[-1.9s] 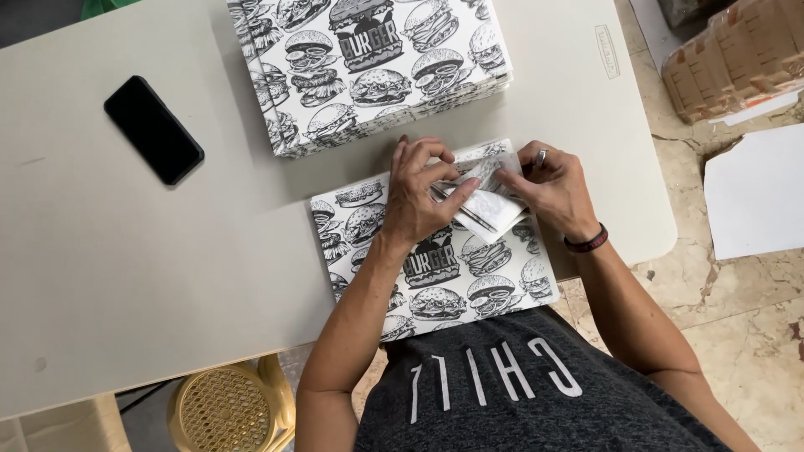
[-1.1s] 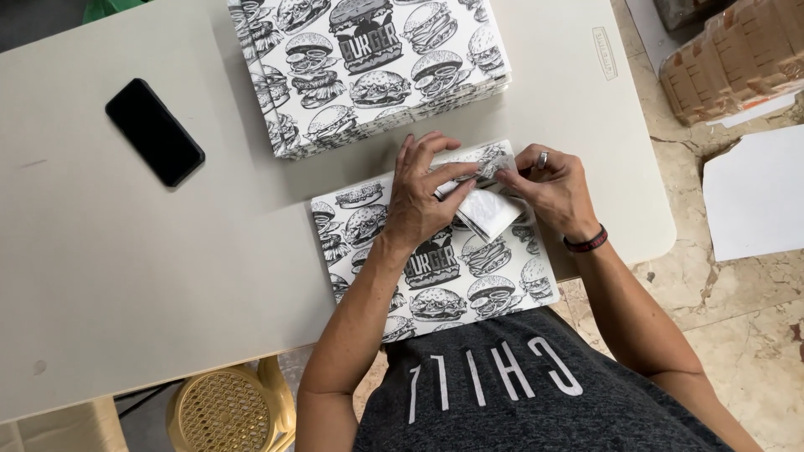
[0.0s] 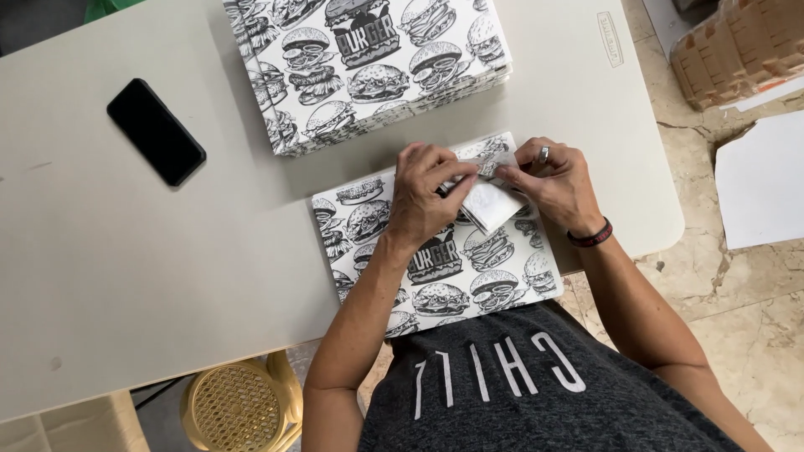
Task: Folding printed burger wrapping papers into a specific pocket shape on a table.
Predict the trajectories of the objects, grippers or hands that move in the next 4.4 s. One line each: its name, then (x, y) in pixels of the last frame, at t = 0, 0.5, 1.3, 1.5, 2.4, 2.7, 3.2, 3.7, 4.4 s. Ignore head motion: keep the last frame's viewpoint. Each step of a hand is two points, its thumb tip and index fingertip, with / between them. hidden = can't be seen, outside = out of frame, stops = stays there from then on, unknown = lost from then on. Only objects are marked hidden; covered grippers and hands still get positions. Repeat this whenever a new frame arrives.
left hand: (470, 178)/(473, 170) (465, 180)/(468, 173) (448, 158)/(455, 189) (449, 159)/(452, 194) (467, 170)/(449, 170) (466, 165)/(448, 189) (468, 173)/(453, 171) (468, 163)/(448, 187) (465, 165)/(451, 192)
right hand: (494, 175)/(499, 175) (493, 172)/(500, 173) (568, 172)/(556, 181) (536, 157)/(513, 139) (532, 156)/(503, 141) (519, 162)/(497, 152) (543, 152)/(513, 141) (518, 161)/(495, 151) (532, 153)/(505, 142)

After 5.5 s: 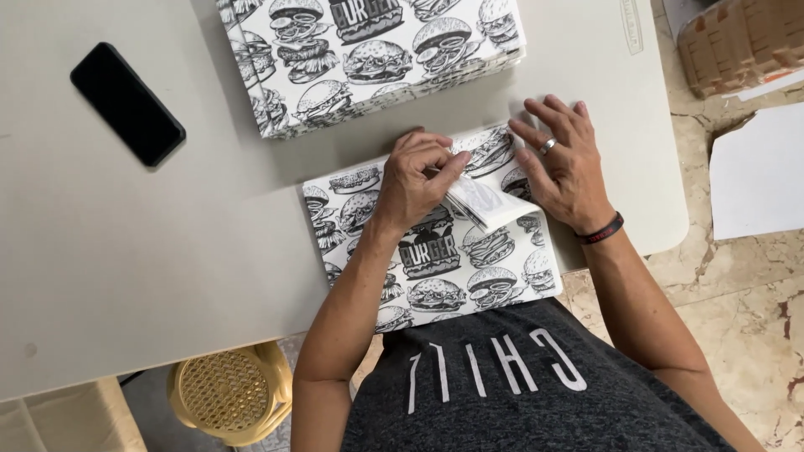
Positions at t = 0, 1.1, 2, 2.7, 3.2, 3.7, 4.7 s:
left hand: (466, 157)/(447, 179) (466, 158)/(449, 176) (467, 156)/(449, 174) (465, 160)/(453, 152) (467, 155)/(445, 176) stops
right hand: (518, 152)/(509, 126) (514, 152)/(506, 135) (515, 150)/(504, 134) (549, 145)/(512, 128) (521, 153)/(494, 142) (529, 145)/(502, 137) (519, 152)/(493, 143)

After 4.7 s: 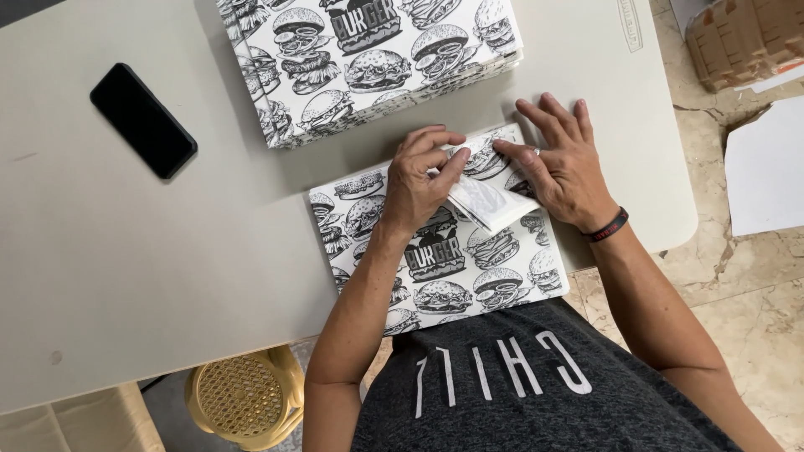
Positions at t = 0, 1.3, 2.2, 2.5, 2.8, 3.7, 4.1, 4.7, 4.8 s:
left hand: (468, 152)/(450, 178) (473, 162)/(452, 175) (449, 171)/(451, 184) (463, 162)/(445, 184) (470, 166)/(449, 178) (475, 166)/(446, 182) stops
right hand: (521, 155)/(495, 147) (500, 167)/(510, 169) (528, 159)/(509, 153) (519, 159)/(503, 139) (520, 161)/(496, 146) (520, 159)/(498, 148) (543, 145)/(510, 137) (522, 159)/(495, 147) (537, 151)/(505, 140)

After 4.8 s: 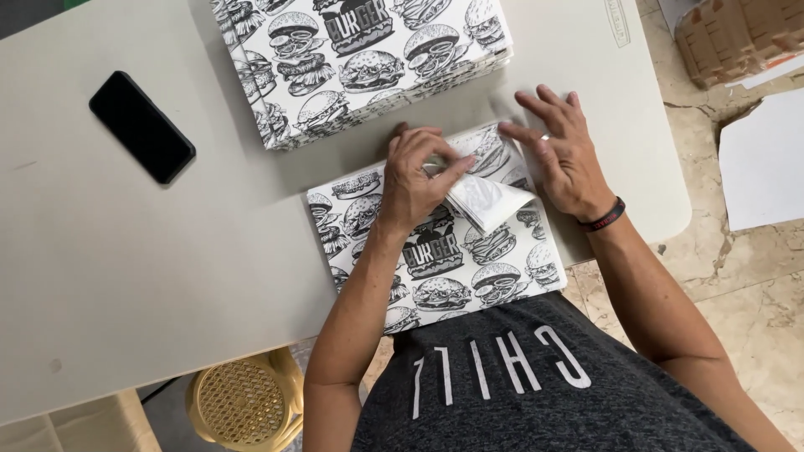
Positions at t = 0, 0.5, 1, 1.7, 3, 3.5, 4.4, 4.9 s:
bundle of burger-print wrapping papers: (435, 241) (433, 242) (435, 240) (435, 238) (422, 245) (429, 195) (320, 5) (334, 17)
left hand: (471, 162)/(449, 163) (467, 151)/(447, 175) (459, 150)/(445, 176) (455, 147)/(448, 167) (298, 264)/(289, 235) (334, 262)/(305, 226) (220, 46)/(222, 28) (245, 65)/(243, 61)
right hand: (529, 144)/(498, 135) (520, 146)/(492, 143) (532, 138)/(500, 134) (539, 139)/(504, 118) (537, 170)/(542, 169) (577, 180)/(579, 156) outside outside

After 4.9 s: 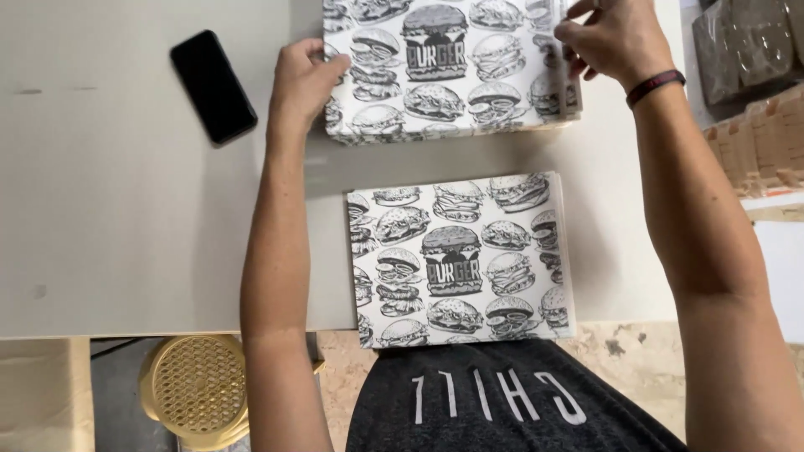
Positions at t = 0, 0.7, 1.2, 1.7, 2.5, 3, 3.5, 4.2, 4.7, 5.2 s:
bundle of burger-print wrapping papers: (442, 48) (447, 51) (448, 52) (466, 79) stops
stack of burger-print wrapping papers: (457, 261) (457, 261) (457, 261) (457, 261) (468, 265) (477, 266) (477, 266) (473, 262) stops
left hand: (347, 64)/(345, 60) (416, 148)/(399, 86) (420, 137)/(402, 89) (424, 167)/(395, 120) (389, 205)/(384, 194) (510, 210)/(504, 185) (534, 195)/(525, 179) (529, 207)/(520, 187) (510, 200)/(526, 181) (513, 198)/(521, 193)
right hand: (561, 34)/(563, 28) (569, 39)/(576, 25) (579, 47)/(584, 60) unknown

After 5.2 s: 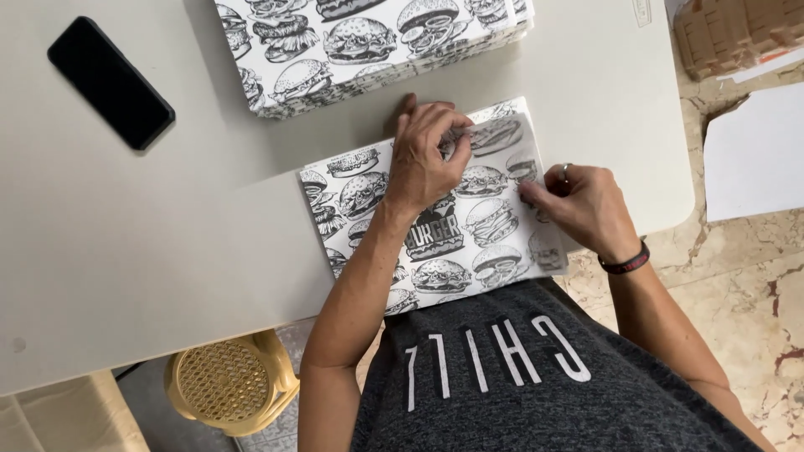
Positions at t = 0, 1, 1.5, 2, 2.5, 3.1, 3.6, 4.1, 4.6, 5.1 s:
left hand: (464, 137)/(471, 130) (473, 138)/(456, 157) (473, 136)/(473, 121) (444, 127)/(463, 145) (468, 138)/(457, 162) (455, 131)/(463, 155) (473, 140)/(468, 122) (463, 149)/(459, 155) (471, 148)/(467, 118) (475, 156)/(477, 155)
right hand: (526, 191)/(541, 203) (513, 148)/(499, 125) (511, 145)/(496, 125) (517, 185)/(498, 180) (521, 145)/(500, 121) (530, 133)/(510, 113) (539, 137)/(513, 107) (531, 131)/(508, 115) (547, 124)/(521, 104) (531, 130)/(505, 116)

